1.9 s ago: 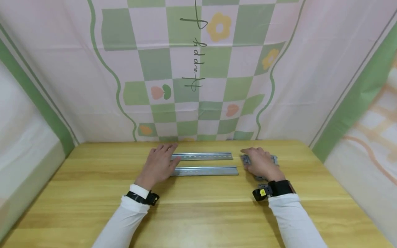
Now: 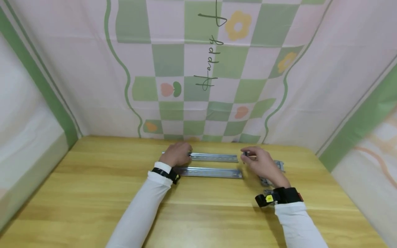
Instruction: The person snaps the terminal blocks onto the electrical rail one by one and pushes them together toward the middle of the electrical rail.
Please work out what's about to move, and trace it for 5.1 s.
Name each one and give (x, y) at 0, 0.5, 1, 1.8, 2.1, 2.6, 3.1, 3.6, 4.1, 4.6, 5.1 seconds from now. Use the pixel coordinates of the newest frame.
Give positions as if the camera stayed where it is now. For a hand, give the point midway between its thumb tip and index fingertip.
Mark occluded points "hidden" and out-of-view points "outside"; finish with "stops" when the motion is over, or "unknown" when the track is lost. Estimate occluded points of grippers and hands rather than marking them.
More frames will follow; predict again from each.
gray terminal block: (247, 154) (242, 153) (230, 153) (207, 147) (206, 149) (205, 150) (201, 150) stops
right hand: (248, 153) (246, 154) (234, 152) (213, 147) (212, 149) (211, 149) (208, 149) stops

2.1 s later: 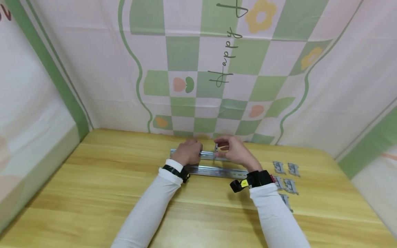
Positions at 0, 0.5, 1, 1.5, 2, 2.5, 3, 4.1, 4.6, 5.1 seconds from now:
gray terminal block: (216, 148) (215, 149) (212, 149) (210, 150) stops

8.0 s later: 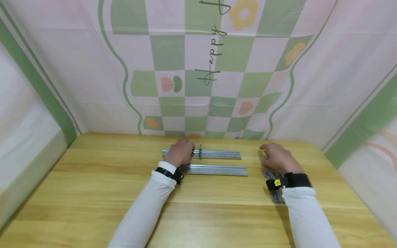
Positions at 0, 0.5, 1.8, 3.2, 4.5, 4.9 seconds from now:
gray terminal block: (269, 161) (269, 161) (269, 160) (258, 149) (231, 148) (221, 147)
right hand: (270, 154) (273, 158) (274, 160) (260, 151) (238, 149) (229, 148)

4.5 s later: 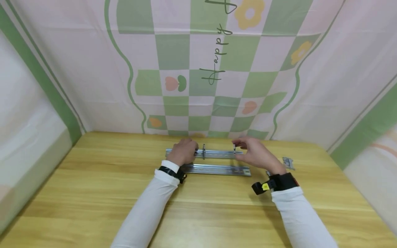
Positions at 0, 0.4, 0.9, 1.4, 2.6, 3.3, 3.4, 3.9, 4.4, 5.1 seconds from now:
gray terminal block: (235, 148) (225, 147) (213, 148) (209, 148) (207, 150) stops
right hand: (241, 149) (232, 148) (221, 147) (217, 145) (216, 147) stops

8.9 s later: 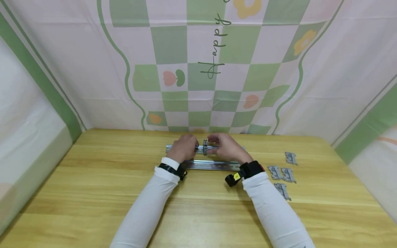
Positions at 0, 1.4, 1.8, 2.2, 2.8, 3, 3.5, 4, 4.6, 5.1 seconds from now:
gray terminal block: (290, 158) hidden hidden hidden (289, 155) (289, 155) (284, 149) (283, 149) (282, 146) (278, 143)
right hand: (215, 145) (285, 148) (288, 153) (291, 154) (294, 157) (293, 156) (288, 150) (286, 150) (284, 147) (281, 142)

